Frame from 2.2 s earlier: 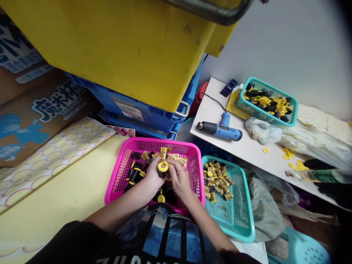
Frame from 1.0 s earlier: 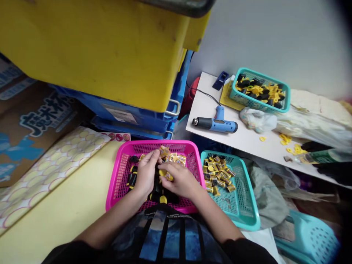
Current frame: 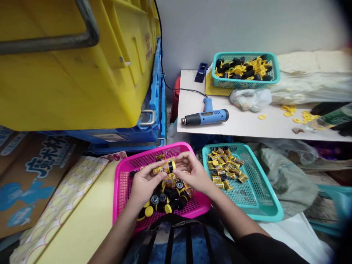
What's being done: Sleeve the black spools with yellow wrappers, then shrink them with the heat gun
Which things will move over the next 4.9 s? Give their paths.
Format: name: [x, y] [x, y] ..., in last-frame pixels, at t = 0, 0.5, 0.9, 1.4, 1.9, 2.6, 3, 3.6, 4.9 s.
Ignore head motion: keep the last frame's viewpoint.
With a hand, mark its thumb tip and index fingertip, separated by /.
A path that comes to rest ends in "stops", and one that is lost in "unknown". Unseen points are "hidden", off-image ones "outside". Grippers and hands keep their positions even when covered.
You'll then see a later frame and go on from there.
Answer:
black spool with yellow cap: [169, 167] [169, 176] [173, 176] hidden hidden hidden hidden hidden hidden
yellow printed wrapper: [161, 169] [164, 177] [167, 176] hidden hidden hidden hidden hidden hidden
yellow printed wrapper: hidden hidden hidden hidden hidden [174, 166] [162, 168] [164, 171] [158, 165]
left hand: [168, 172]/[165, 162] [174, 181]/[170, 171] [171, 175]/[170, 165] [157, 180]/[161, 174] [172, 163]/[176, 163] [170, 165]/[170, 166] [157, 172]/[161, 174] [162, 173]/[157, 161] [159, 168]/[156, 160]
right hand: [174, 172]/[177, 162] [174, 175]/[169, 169] [173, 180]/[167, 163] [183, 179]/[181, 176] [179, 180]/[177, 178] [186, 163]/[185, 166] [164, 168]/[164, 172] [163, 169]/[168, 176] [168, 162]/[166, 164]

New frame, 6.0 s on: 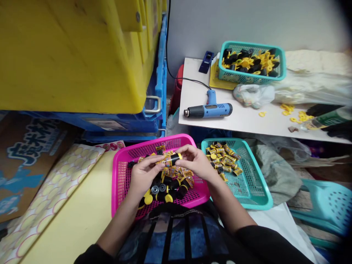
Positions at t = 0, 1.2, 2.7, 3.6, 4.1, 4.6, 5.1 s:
yellow printed wrapper: [167, 161] [224, 155] hidden hidden hidden hidden hidden
black spool with yellow cap: [175, 158] [223, 153] hidden hidden hidden hidden hidden
yellow printed wrapper: hidden hidden [159, 154] [167, 156] [166, 160] [154, 149] [148, 155]
left hand: [165, 164]/[164, 158] [161, 155]/[162, 147] [163, 157]/[158, 146] [161, 154]/[163, 151] [163, 160]/[159, 147] [156, 152]/[150, 140] [143, 153]/[143, 150]
right hand: [174, 164]/[176, 155] [215, 158]/[218, 147] [161, 154]/[166, 156] [172, 155]/[171, 157] [163, 165]/[163, 163] [154, 150]/[158, 152] [159, 173]/[162, 168]

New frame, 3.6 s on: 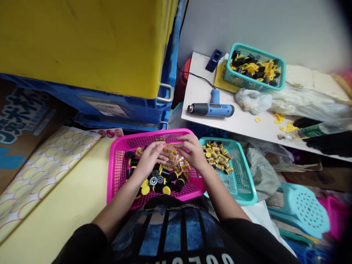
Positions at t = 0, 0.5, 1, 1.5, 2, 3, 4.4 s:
yellow printed wrapper: [171, 149] [170, 152] [160, 140] [150, 145] [155, 150] [157, 156] [164, 164]
black spool with yellow cap: hidden hidden hidden hidden [169, 145] [162, 155] [167, 163]
left hand: [165, 145]/[166, 144] [168, 152]/[164, 138] [162, 143]/[155, 131] [146, 143]/[146, 140] [150, 148]/[153, 146] [169, 161]/[165, 149] [175, 168]/[173, 157]
right hand: [176, 148]/[174, 150] [168, 157]/[166, 155] [161, 141]/[163, 143] [158, 165]/[160, 161] [172, 152]/[172, 141] [168, 152]/[156, 147] [175, 158]/[161, 154]

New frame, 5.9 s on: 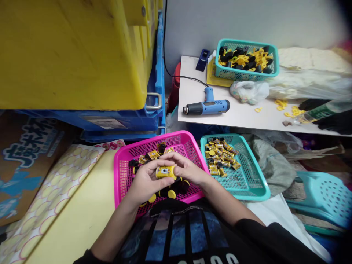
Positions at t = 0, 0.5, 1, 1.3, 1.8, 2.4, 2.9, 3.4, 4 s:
yellow printed wrapper: [164, 172] [166, 169] [224, 151] hidden hidden hidden hidden hidden hidden
black spool with yellow cap: [167, 172] [168, 169] [223, 150] hidden hidden hidden hidden hidden hidden
yellow printed wrapper: hidden hidden hidden hidden hidden [165, 159] [155, 152] [157, 158] [160, 161]
black spool with yellow cap: hidden hidden hidden hidden hidden hidden [178, 177] [173, 153] [166, 158]
left hand: [175, 180]/[173, 166] [169, 170]/[169, 163] [162, 160]/[158, 142] [167, 166]/[171, 161] [160, 163]/[162, 164] [163, 161]/[159, 150] [152, 154]/[152, 150] [153, 159]/[154, 155] [160, 164]/[160, 156]
right hand: [175, 172]/[162, 160] [178, 163]/[163, 155] [219, 157]/[221, 148] [178, 158]/[180, 158] [176, 151]/[175, 152] [167, 157]/[170, 161] [177, 180]/[173, 176] [177, 156]/[174, 147] [166, 166]/[168, 153]

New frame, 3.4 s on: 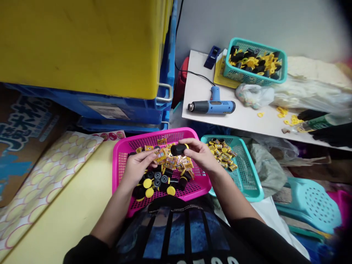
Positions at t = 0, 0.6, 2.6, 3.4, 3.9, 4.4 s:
black spool with yellow cap: [179, 150] [171, 154] hidden hidden hidden hidden
yellow printed wrapper: hidden hidden hidden [176, 155] [171, 155] [165, 153]
left hand: [157, 154]/[157, 149] [164, 159]/[164, 151] [172, 172]/[171, 176] [175, 157]/[169, 150] [171, 162]/[167, 145] [163, 151]/[159, 149]
right hand: [183, 152]/[180, 143] [170, 162]/[173, 148] [180, 159]/[177, 161] [190, 152]/[181, 151] [175, 154]/[176, 151] [176, 161]/[173, 160]

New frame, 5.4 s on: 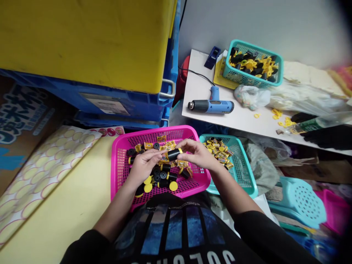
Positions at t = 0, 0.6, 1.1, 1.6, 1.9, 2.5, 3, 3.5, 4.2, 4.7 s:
black spool with yellow cap: [174, 154] [172, 159] [171, 161] hidden hidden hidden hidden hidden hidden hidden
yellow printed wrapper: hidden hidden hidden hidden hidden [176, 150] [177, 151] [173, 157] [172, 156] [169, 159]
black spool with yellow cap: hidden hidden hidden hidden hidden hidden hidden [191, 151] [183, 155] [176, 158]
left hand: [163, 154]/[166, 151] [174, 163]/[171, 154] [175, 165]/[173, 156] [177, 160]/[178, 146] [173, 157]/[175, 158] [172, 156]/[173, 154] [171, 161]/[175, 161] [170, 153]/[169, 149] [168, 155]/[170, 151] [176, 162]/[175, 155]
right hand: [177, 159]/[177, 150] [178, 151]/[165, 149] [179, 158]/[171, 154] [216, 147]/[220, 141] [180, 176]/[181, 168] [193, 166]/[186, 159] [179, 156]/[181, 162] [192, 148]/[185, 144] [187, 151]/[183, 152] [182, 157]/[176, 152]

